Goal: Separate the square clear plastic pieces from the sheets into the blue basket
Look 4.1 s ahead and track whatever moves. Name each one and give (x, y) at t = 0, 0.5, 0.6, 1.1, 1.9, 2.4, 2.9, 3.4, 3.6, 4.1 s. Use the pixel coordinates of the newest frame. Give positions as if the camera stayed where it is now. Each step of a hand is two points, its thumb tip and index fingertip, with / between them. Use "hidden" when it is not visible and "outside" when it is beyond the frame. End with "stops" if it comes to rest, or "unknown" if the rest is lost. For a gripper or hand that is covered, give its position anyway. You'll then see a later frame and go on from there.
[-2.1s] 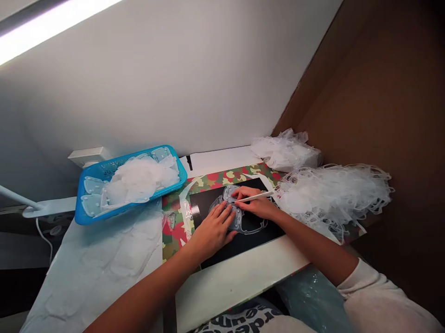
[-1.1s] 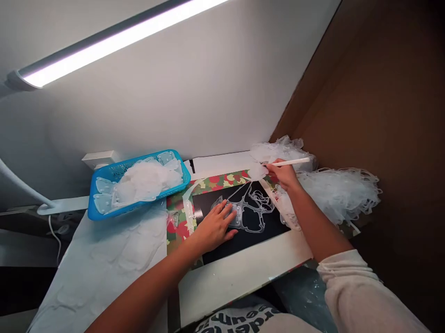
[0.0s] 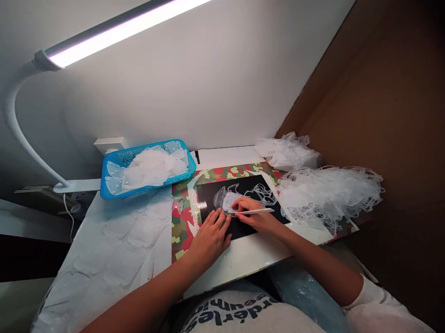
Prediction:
white craft knife: (253, 212) (317, 175) (348, 173) (296, 192) (291, 197) (287, 214) (292, 223) (294, 223) (294, 222) (289, 221)
stringy clear plastic sheet remnant: (240, 197) (247, 199) (249, 196) (238, 225) stops
small stack of square clear plastic pieces: (232, 201) (276, 166) (300, 160) (248, 192) (252, 189) (238, 203) (239, 205) (238, 202) (237, 203) (233, 207)
left hand: (230, 234)/(231, 217) (230, 235)/(233, 218) (230, 234)/(232, 217) (249, 207)/(247, 190) (228, 204)/(229, 186) (237, 211)/(228, 189) (237, 214)/(228, 191) (232, 215)/(224, 191) (226, 211)/(221, 191) (228, 208)/(219, 192)
right hand: (236, 213)/(241, 218) (288, 167)/(290, 174) (309, 160)/(314, 169) (268, 188)/(275, 195) (272, 189)/(277, 193) (258, 205)/(260, 213) (259, 206)/(260, 212) (263, 203)/(263, 208) (263, 202)/(263, 207) (258, 206)/(258, 212)

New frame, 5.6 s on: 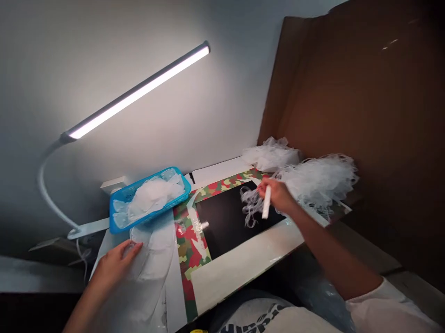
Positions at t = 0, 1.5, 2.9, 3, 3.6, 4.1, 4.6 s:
white craft knife: (267, 201) (270, 200) (272, 200) (267, 204) (266, 204) (289, 179) (286, 183)
clear plastic sheet of six squares: hidden (224, 217) (229, 204) (228, 206) (226, 206) (226, 205) (216, 198)
square clear plastic piece: hidden hidden hidden hidden hidden (265, 180) (251, 197)
left hand: (145, 242)/(141, 247) (180, 231)/(164, 215) (241, 224)/(246, 210) (242, 229)/(246, 214) (245, 231)/(249, 215) (247, 231)/(250, 215) (255, 209)/(262, 201)
right hand: (259, 192)/(264, 194) (259, 190)/(264, 193) (253, 204)/(256, 207) (252, 208)/(255, 210) (251, 208)/(254, 211) (274, 175)/(274, 179) (264, 186)/(271, 191)

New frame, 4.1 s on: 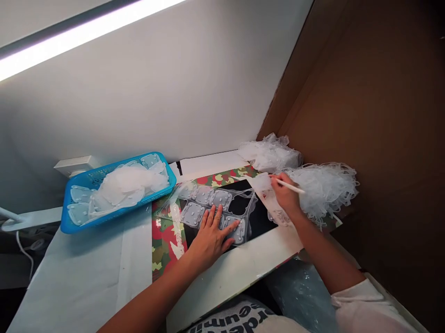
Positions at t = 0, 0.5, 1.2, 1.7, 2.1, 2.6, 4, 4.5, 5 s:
white craft knife: (289, 186) (292, 197) (280, 198) (253, 185) (273, 217) (265, 238) (269, 215) (269, 216) (264, 219)
clear plastic sheet of six squares: (214, 211) (204, 209) (204, 209) (204, 209) (204, 209) (219, 212) (211, 209) stops
square clear plastic piece: (261, 183) (246, 206) (231, 222) (228, 221) (218, 235) hidden (210, 238) (201, 242) (204, 242)
left hand: (234, 238)/(239, 221) (248, 219)/(257, 210) (202, 200)/(231, 198) (200, 200)/(229, 198) (227, 235)/(232, 228) (218, 254)/(235, 236) (202, 216)/(216, 217) (195, 221)/(210, 221) (197, 221)/(210, 221)
right hand: (272, 179)/(271, 183) (265, 196)/(271, 203) (252, 194)/(256, 200) (231, 187)/(237, 190) (247, 217)/(247, 220) (243, 238)/(245, 243) (247, 215)/(252, 220) (246, 219)/(251, 222) (241, 222)/(246, 225)

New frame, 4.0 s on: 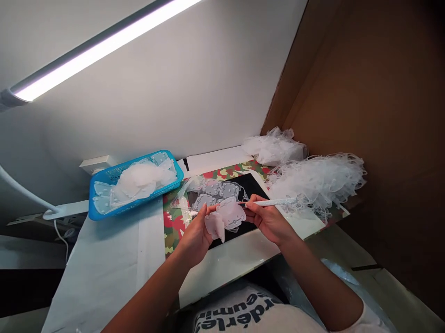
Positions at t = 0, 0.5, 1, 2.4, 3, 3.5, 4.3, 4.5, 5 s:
white craft knife: (268, 203) (268, 203) (264, 206) (266, 207) (244, 194) (248, 193) (255, 190) (253, 193) (251, 199)
square clear plastic piece: (214, 225) (206, 228) (209, 228) (202, 232) hidden hidden (196, 232) (189, 236) (189, 241)
square clear plastic piece: hidden hidden hidden hidden hidden (229, 186) (220, 208) (217, 212) (214, 218)
left hand: (207, 205)/(220, 207) (201, 210)/(214, 210) (203, 210)/(215, 210) (215, 215)/(208, 225) (226, 215)/(227, 203) (226, 215)/(226, 204) (210, 201)/(214, 205) (198, 202)/(208, 206) (199, 208)/(206, 213)
right hand: (248, 203)/(253, 208) (247, 206)/(252, 210) (242, 209)/(248, 213) (238, 204)/(240, 209) (228, 198)/(231, 201) (234, 186)/(232, 188) (233, 194)/(240, 198) (231, 198)/(238, 202) (227, 203)/(235, 207)

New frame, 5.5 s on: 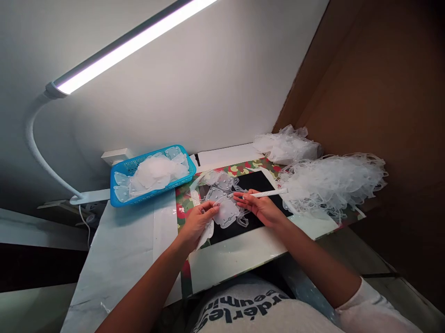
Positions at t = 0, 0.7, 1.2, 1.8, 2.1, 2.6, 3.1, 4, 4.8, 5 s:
white craft knife: (264, 194) (279, 194) (271, 203) (267, 210) (274, 198) (288, 182) (283, 186) (272, 184) (253, 201) (251, 201)
clear plastic sheet of six squares: (222, 185) (222, 185) (228, 190) (229, 190) (227, 188) (229, 186) (233, 182) (233, 182) (228, 187) (228, 186)
square clear plastic piece: (207, 232) (216, 230) hidden hidden hidden (218, 233) (232, 219) (235, 223) hidden hidden
square clear plastic piece: hidden hidden hidden hidden (246, 190) (252, 187) (243, 200) (240, 203) hidden hidden
left hand: (222, 206)/(221, 209) (225, 213)/(220, 223) (229, 227)/(239, 210) (226, 227)/(239, 211) (224, 227)/(239, 211) (232, 208)/(236, 207) (249, 202)/(248, 200) (246, 199)/(244, 200) (216, 219)/(228, 205) (216, 223)/(228, 207)
right hand: (244, 196)/(250, 200) (254, 194)/(255, 197) (251, 205)/(254, 209) (248, 211)/(250, 215) (255, 190)/(252, 193) (264, 180)/(270, 185) (259, 188)/(262, 193) (257, 187)/(258, 191) (236, 205)/(240, 208) (234, 204)/(238, 207)

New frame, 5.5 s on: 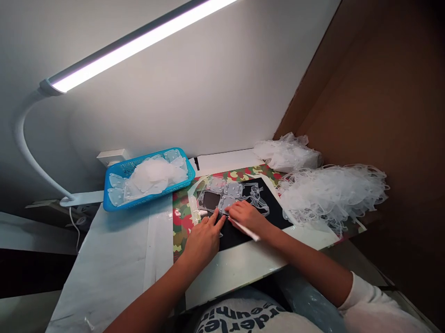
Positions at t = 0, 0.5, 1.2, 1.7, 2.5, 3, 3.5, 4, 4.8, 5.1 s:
white craft knife: (243, 228) (302, 181) (276, 200) (274, 201) (274, 208) (272, 194) (264, 215) (261, 201) (253, 210) (249, 225)
square clear plastic piece: hidden hidden (211, 254) (210, 254) (210, 253) (209, 216) (224, 219) hidden hidden hidden
square clear plastic piece: hidden (266, 180) (234, 208) (233, 210) (234, 219) (237, 211) (235, 226) hidden hidden hidden
left hand: (212, 233)/(224, 217) (212, 233)/(224, 218) (225, 216)/(226, 226) (224, 216)/(227, 225) (224, 216)/(226, 224) (209, 217)/(211, 219) (231, 226)/(226, 217) (229, 225)/(242, 211) (222, 226)/(233, 211) (223, 227)/(232, 212)
right hand: (228, 220)/(225, 221) (275, 174)/(282, 180) (252, 199)/(257, 205) (252, 202)/(258, 207) (251, 210)/(258, 215) (250, 200)/(254, 204) (242, 217)/(246, 221) (246, 208)/(251, 211) (239, 210)/(244, 213) (237, 212)/(235, 215)

